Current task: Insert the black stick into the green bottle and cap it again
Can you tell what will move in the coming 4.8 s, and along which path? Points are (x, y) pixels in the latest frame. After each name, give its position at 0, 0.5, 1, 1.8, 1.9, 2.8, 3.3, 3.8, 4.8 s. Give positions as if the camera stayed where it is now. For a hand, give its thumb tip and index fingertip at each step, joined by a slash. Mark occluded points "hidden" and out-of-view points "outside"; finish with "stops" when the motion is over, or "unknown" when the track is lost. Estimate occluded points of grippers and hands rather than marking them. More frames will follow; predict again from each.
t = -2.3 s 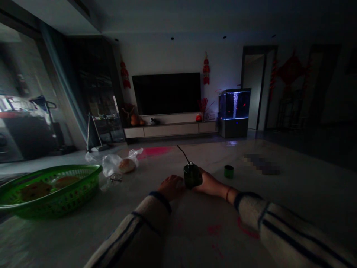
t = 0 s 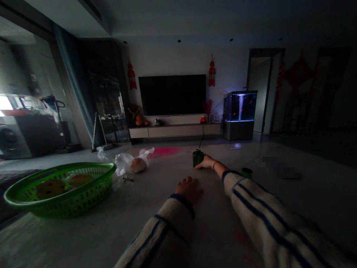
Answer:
green glass bottle: (197, 159) (202, 156) (207, 154) stops
thin black stick: (201, 141) (204, 139) (210, 138) (210, 138) (210, 138) (214, 139) (214, 137) (212, 137) (208, 136)
right hand: (196, 168)/(197, 160) (198, 165)/(202, 158) (203, 163)/(208, 157) (201, 151)/(210, 147) (201, 152)/(210, 147) (204, 153)/(208, 147) (203, 155)/(209, 148) (202, 156)/(209, 149) (202, 158)/(207, 149)

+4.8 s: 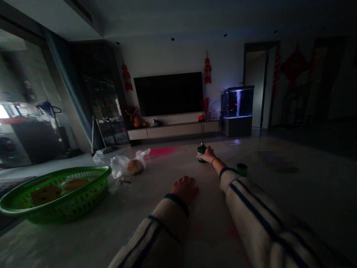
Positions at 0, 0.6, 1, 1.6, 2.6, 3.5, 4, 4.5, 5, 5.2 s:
green bottle cap: (242, 169) (242, 169) (242, 169) (242, 169) (242, 169) (242, 169) (242, 169) (242, 169) (237, 161) (222, 144)
thin black stick: (203, 134) (201, 134) (200, 134) (198, 134) (198, 134) (198, 133) (212, 121) (238, 169) (219, 165) (219, 165)
short white wick stick: hidden hidden hidden hidden hidden hidden (206, 132) (227, 175) stops
left hand: (198, 188)/(195, 182) (198, 189)/(195, 183) (198, 189)/(196, 182) (198, 186)/(194, 180) (184, 163)/(194, 144) (184, 176)/(183, 177) stops

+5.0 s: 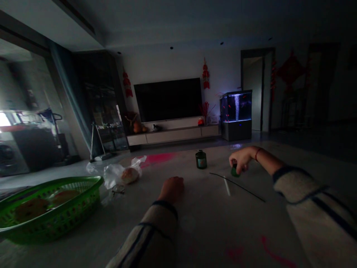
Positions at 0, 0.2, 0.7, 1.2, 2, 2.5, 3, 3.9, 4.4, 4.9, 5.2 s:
green glass bottle: (201, 160) (201, 160) (201, 160) (200, 161) (196, 178) (200, 179) (199, 178) (199, 178) (199, 178) (199, 178) (202, 176)
green bottle cap: (235, 170) (220, 152) (201, 138) (199, 150) (194, 161) (198, 164) (198, 163) (198, 163) stops
thin black stick: (238, 185) (238, 185) (238, 185) (238, 185) (238, 185) (238, 185) (238, 185) (238, 185) (238, 185) (238, 185) (231, 191)
left hand: (181, 185)/(181, 187) (181, 185)/(181, 187) (181, 186)/(180, 188) (182, 186)/(182, 188) (199, 193)/(189, 176) (205, 190)/(197, 176) (204, 190)/(196, 177) (205, 190)/(197, 176) (205, 189)/(197, 178) (202, 189)/(198, 177) (205, 187)/(197, 177)
right hand: (238, 176)/(232, 170) (223, 154)/(223, 149) (198, 144)/(201, 137) (197, 160)/(201, 154) (199, 178)/(193, 169) (197, 152)/(191, 150) (208, 142)/(201, 146) (204, 142)/(208, 139) (213, 164)/(217, 162) (230, 184)/(235, 181) (223, 184)/(230, 185)

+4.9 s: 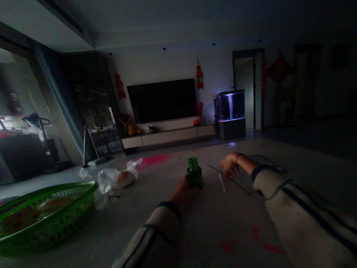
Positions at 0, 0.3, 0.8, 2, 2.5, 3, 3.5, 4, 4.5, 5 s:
green glass bottle: (195, 177) (197, 176) (199, 172) (199, 172) (199, 172) (199, 172) (199, 172) (200, 173) (200, 176) (203, 181)
thin black stick: (233, 179) (225, 188) (212, 178) (213, 178) (213, 178) (213, 178) (213, 178) (213, 178) hidden hidden
left hand: (198, 188)/(193, 176) (201, 186)/(193, 177) (203, 181)/(194, 175) (191, 176)/(189, 184) (189, 180)/(190, 186) (179, 164)/(184, 187) (191, 180)/(191, 179) (190, 187)/(190, 184) (191, 188)/(191, 188) (191, 190)/(191, 187)
right hand: (224, 182)/(229, 179) (217, 182)/(224, 182) (207, 175)/(213, 178) (215, 174)/(215, 178) (218, 176)/(216, 180) (223, 154)/(228, 173) (208, 176)/(211, 171) (196, 174)/(199, 161) (197, 178)/(200, 164) (199, 184)/(202, 168)

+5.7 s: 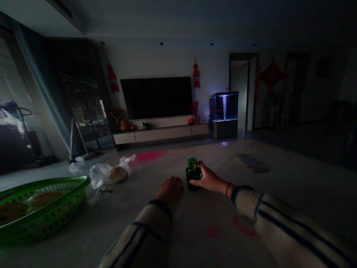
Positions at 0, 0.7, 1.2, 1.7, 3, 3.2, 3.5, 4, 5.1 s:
green glass bottle: (194, 179) (195, 183) (196, 183) (196, 183) (197, 189) (197, 189) (197, 189) (196, 184) (194, 178)
green bottle cap: (192, 163) (194, 166) (194, 167) (194, 167) (196, 170) (196, 170) (196, 169) (197, 165) (198, 166)
left hand: (182, 186)/(182, 184) (182, 186)/(182, 184) (182, 186)/(182, 184) (182, 187)/(182, 184) (181, 187)/(182, 185) (182, 187)/(181, 185) (182, 187)/(182, 185) (197, 195)/(196, 173) (203, 183)/(194, 172)
right hand: (191, 183)/(194, 167) (193, 188)/(194, 168) (193, 187)/(194, 168) (193, 187)/(195, 170) (193, 180)/(194, 169) (193, 178)/(194, 170) (193, 178)/(195, 170) (193, 172)/(195, 166) (195, 165)/(198, 160)

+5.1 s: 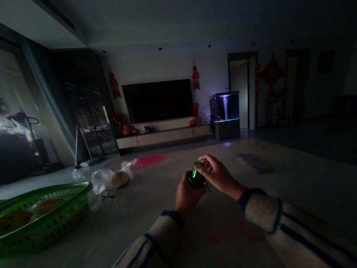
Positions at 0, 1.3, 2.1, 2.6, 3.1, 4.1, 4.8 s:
right hand: (196, 167)/(199, 162) (196, 169)/(201, 166) (199, 175)/(197, 162) (198, 171)/(196, 162) (199, 168)/(201, 160) (199, 169)/(198, 161) (201, 172)/(199, 162)

